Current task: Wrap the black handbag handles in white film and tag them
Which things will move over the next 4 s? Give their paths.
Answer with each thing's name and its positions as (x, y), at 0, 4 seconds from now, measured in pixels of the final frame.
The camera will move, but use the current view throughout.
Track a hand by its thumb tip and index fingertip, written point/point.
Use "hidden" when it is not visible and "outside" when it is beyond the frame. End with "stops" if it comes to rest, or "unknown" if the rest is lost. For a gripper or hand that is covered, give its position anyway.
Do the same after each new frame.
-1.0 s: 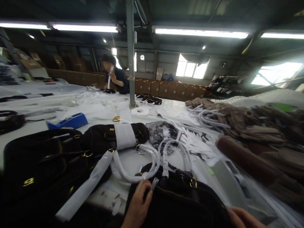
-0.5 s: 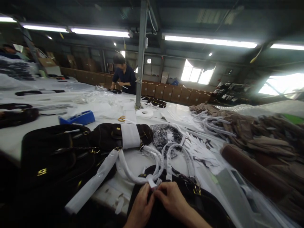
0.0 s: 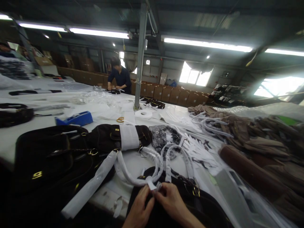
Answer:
black handbag with wrapped handles: (178, 204) (195, 215)
left hand: (153, 197)/(155, 187) (178, 157)/(165, 151)
right hand: (154, 191)/(158, 199) (204, 176)/(202, 174)

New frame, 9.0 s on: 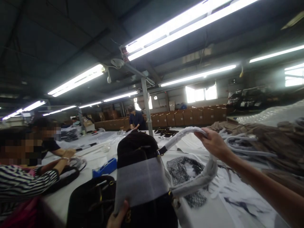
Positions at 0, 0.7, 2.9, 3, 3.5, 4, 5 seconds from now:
black handbag with white band: (142, 184) outside outside outside outside outside hidden
small white film piece: hidden hidden (231, 214) (222, 213) (171, 216) (168, 227) hidden
left hand: (126, 196)/(128, 194) outside unknown
right hand: (195, 134)/(196, 137) (192, 202)/(188, 183) (227, 210)/(228, 214) (220, 211)/(221, 215) (170, 209)/(176, 215) (166, 226)/outside unknown

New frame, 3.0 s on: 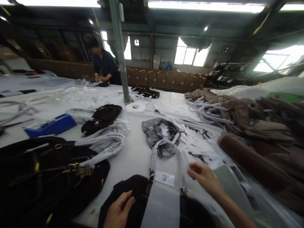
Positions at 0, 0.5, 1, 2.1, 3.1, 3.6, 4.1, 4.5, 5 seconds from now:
black handbag with white band: (157, 208) (148, 210) (148, 212) hidden hidden (138, 187) (140, 211) (140, 214) (145, 216)
small white film piece: (187, 170) (138, 180) (134, 187) hidden hidden (132, 186) (128, 204) (131, 195) (132, 194)
right hand: (187, 169)/(186, 170) (138, 176)/(144, 176) (132, 189)/(133, 188) unknown

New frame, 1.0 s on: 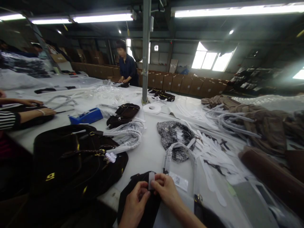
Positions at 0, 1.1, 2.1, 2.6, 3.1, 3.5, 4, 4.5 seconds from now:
black handbag with white band: (164, 208) hidden hidden (155, 182) (157, 204) (158, 207) (162, 210) (164, 206)
small white film piece: (152, 181) hidden hidden (149, 180) (147, 195) (149, 187) (150, 187) (151, 184)

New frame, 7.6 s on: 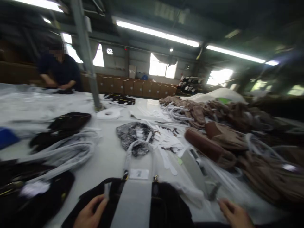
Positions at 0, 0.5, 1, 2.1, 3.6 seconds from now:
black handbag with white band: hidden (122, 215) (119, 213) (123, 208) (126, 207)
small white film piece: hidden (104, 193) (104, 194) (102, 198) (111, 196)
right hand: (214, 199)/(215, 206) (105, 202)/(103, 208) (108, 199)/(108, 205) (112, 196)/(108, 193) (107, 193)/(113, 198)

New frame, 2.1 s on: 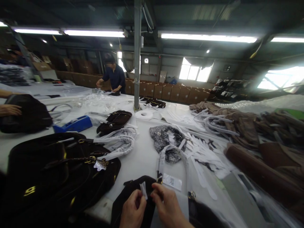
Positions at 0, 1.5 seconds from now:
small white film piece: (144, 190) (150, 192)
left hand: (145, 195)/(145, 202) (145, 212)/(153, 200)
right hand: (154, 193)/(150, 188) (149, 188)/(153, 195)

